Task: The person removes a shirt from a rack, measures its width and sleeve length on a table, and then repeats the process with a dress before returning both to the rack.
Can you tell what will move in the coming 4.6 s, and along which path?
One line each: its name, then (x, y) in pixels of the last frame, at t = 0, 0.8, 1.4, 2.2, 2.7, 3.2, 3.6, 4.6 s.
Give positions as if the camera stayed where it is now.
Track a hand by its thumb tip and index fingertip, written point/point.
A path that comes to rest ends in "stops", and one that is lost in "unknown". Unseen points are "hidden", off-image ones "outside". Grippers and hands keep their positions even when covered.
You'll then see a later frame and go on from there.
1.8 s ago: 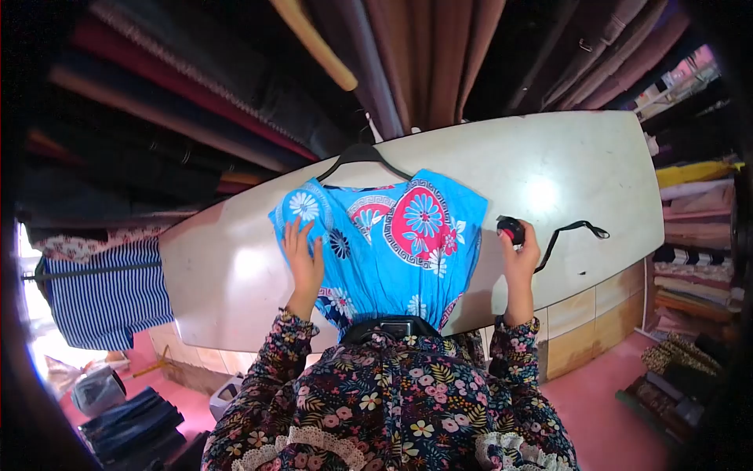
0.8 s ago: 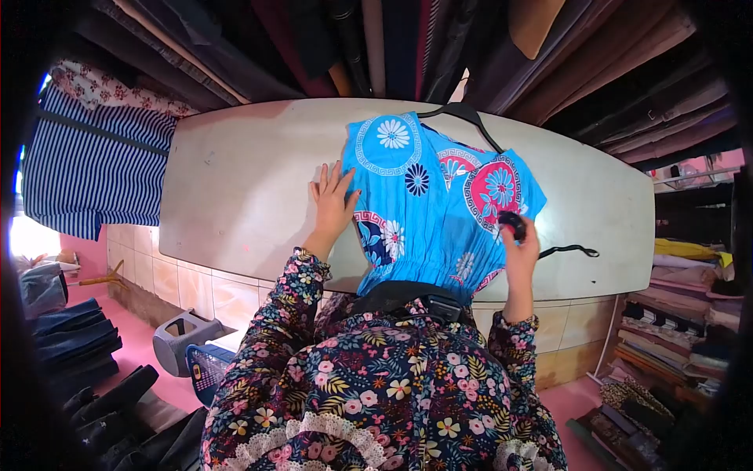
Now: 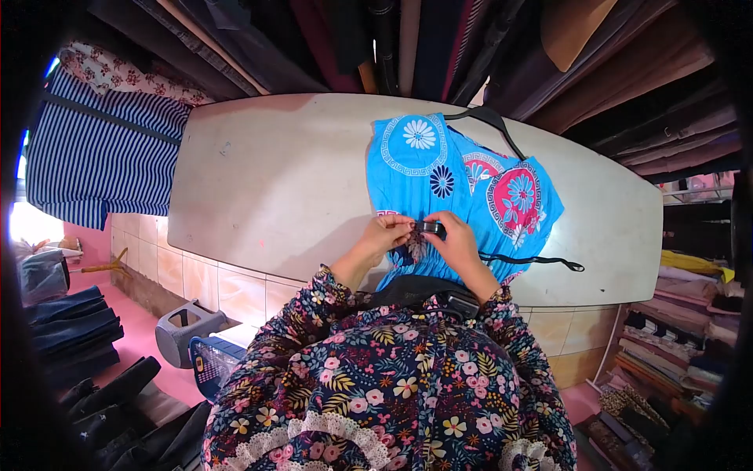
black tape measure with strap: (432, 228) (429, 210) (433, 210) (486, 227) (520, 246) (541, 260) (547, 264) (549, 265)
left hand: (409, 224)/(412, 223) (379, 204)/(380, 199) (381, 219)/(381, 202) (384, 219)/(386, 201) stops
right hand: (426, 234)/(430, 220) (428, 217)/(434, 205) (430, 218)/(437, 206) (482, 235)/(489, 223) (515, 252)/(521, 240) (536, 265)/(543, 256) (541, 269)/(549, 259) (542, 270)/(547, 259)

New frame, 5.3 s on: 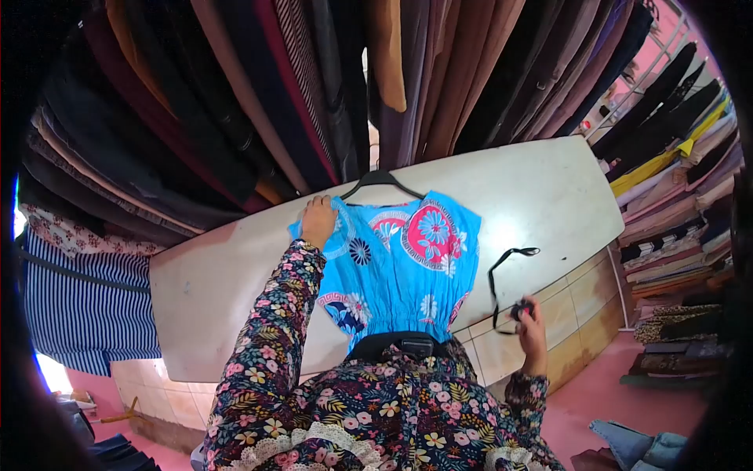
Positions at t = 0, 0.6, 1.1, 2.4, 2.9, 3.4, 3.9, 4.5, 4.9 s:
blue floral dress on black hanger: (394, 277) (397, 282) (439, 275) (432, 253) (480, 235) (500, 215) (455, 235) (481, 220) (458, 234)
black tape measure with strap: (521, 310) hidden hidden (579, 264) (570, 191) (555, 163) (628, 271) (592, 256) (590, 239)
left hand: (335, 210)/(329, 197) (321, 212)/(319, 202) (274, 309)/(275, 302) (339, 290)/(321, 268) (354, 239)/(347, 219) (327, 233)/(314, 221) (310, 318)/(290, 310) (330, 274)/(318, 258) (471, 182)/(469, 164)
right hand: (521, 312)/(521, 300) (436, 351)/(436, 346) (595, 254)/(593, 248) (584, 246)/(579, 249) (565, 194)/(569, 195) (560, 150)/(562, 149) (625, 256)/(630, 265) (590, 243)/(592, 242) (588, 223)/(591, 220)

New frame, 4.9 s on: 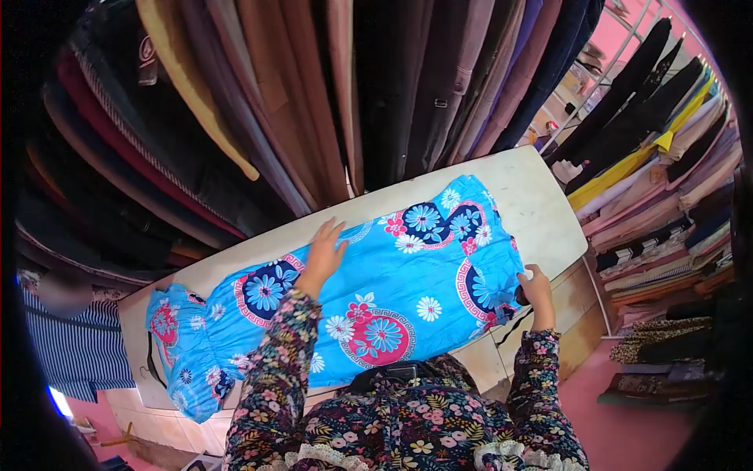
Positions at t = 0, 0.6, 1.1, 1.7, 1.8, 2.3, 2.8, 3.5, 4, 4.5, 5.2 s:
blue floral dress on black hanger: (347, 294) (377, 309) (390, 313) (393, 279) (379, 285) (337, 293) (278, 316) (234, 311) (209, 316) (190, 316) (190, 316)
black tape measure with strap: (522, 294) (513, 284) (511, 286) (512, 290) (512, 290) (511, 291) (507, 333) (330, 349) (277, 354) (228, 357) (145, 341)
left hand: (346, 243)/(343, 222) (448, 247)/(452, 239) (453, 244)/(446, 246) (430, 150)/(425, 132) (436, 169)/(433, 145) (261, 325)/(244, 316) (156, 370)/(149, 366) (136, 364)/(131, 366) (121, 344)/(114, 338) (118, 337)/(114, 327) (143, 341)/(147, 341)
right hand: (519, 275)/(528, 267) (511, 267)/(519, 257) (509, 269)/(515, 262) (511, 270)/(516, 270) (512, 270)/(515, 270) (509, 270)/(513, 270) (507, 311)/(499, 322) (315, 327)/(312, 335) (274, 351)/(269, 330) (223, 338)/(224, 344) (146, 347)/(142, 333)

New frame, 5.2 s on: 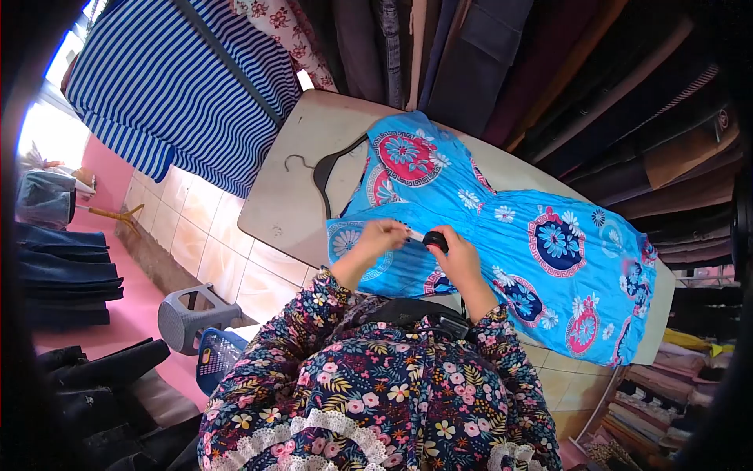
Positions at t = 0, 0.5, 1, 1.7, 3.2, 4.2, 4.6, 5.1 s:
black tape measure with strap: (435, 241) (420, 222) (419, 220) (418, 218) (498, 246) (533, 265) (543, 269) (561, 276)
left hand: (403, 230)/(405, 231) (354, 196)/(351, 195) (355, 195)/(354, 193) (368, 217)/(360, 197) (394, 236)/(396, 208) (414, 240)/(420, 216) (431, 245)/(432, 221) (447, 245)/(449, 223)
right hand: (429, 248)/(436, 231) (416, 228)/(422, 212) unknown

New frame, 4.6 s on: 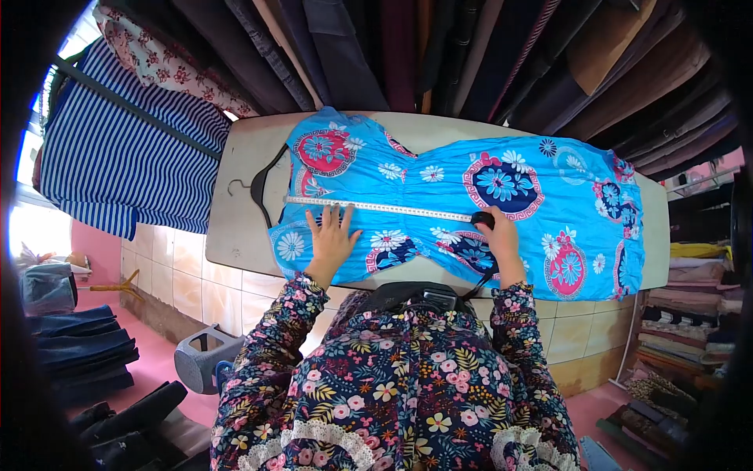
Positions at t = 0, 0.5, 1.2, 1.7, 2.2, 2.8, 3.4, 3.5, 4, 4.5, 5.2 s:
black tape measure with strap: (482, 220) (511, 221) (537, 224) (555, 226) (563, 228) (561, 225) (588, 231) (591, 231) (615, 235) (638, 238) (654, 244)
left hand: (359, 230)/(352, 208) (373, 225)/(368, 205) (394, 228)/(386, 209) (401, 229)/(398, 209) (417, 232)/(416, 209) (436, 235)/(426, 212) (450, 232)/(450, 213) (453, 233)/(449, 214) (459, 239)/(460, 219) (463, 242)/(459, 220) unknown
right hand: (477, 225)/(485, 211) (503, 228)/(511, 214) (526, 230)/(533, 217) (543, 231)/(549, 219) (551, 232)/(557, 221) (551, 232)/(557, 222) (575, 234)/(579, 225) (578, 235)/(582, 226) (601, 238)/(605, 229) (627, 241)/(630, 232) (646, 249)/(648, 241)

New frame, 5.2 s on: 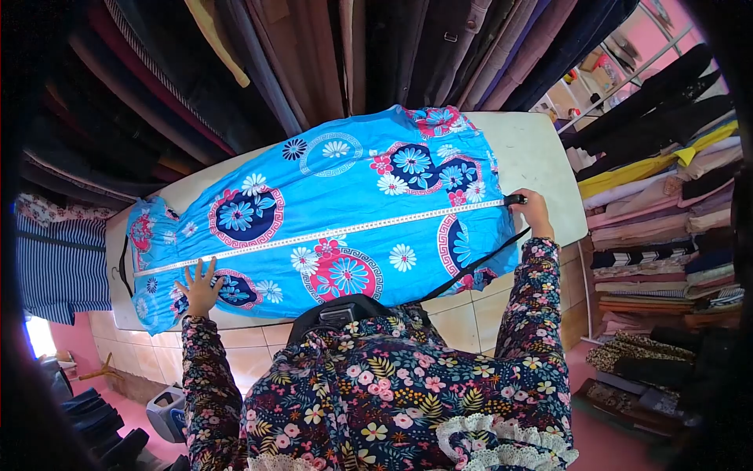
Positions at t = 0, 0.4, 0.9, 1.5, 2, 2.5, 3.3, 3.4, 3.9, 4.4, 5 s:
blue floral dress on black hanger: (312, 224) (312, 224) (312, 224) (312, 224) (312, 224) (312, 224) (312, 224) (312, 224) (183, 241) (163, 240) (97, 198)
black tape measure with strap: (514, 200) (520, 199) (520, 198) (520, 198) (518, 198) (526, 191) (505, 163) (479, 191) (493, 204) (493, 204) hidden
right hand: (513, 208)/(513, 196) (520, 206)/(519, 194) (520, 207)/(518, 195) (521, 207)/(519, 195) (518, 207)/(518, 194) (525, 197)/(528, 185) (504, 158)/(510, 156) (480, 181)/(487, 180) (395, 208)/(416, 197) (206, 238)/(223, 213) (122, 183)/(126, 174)

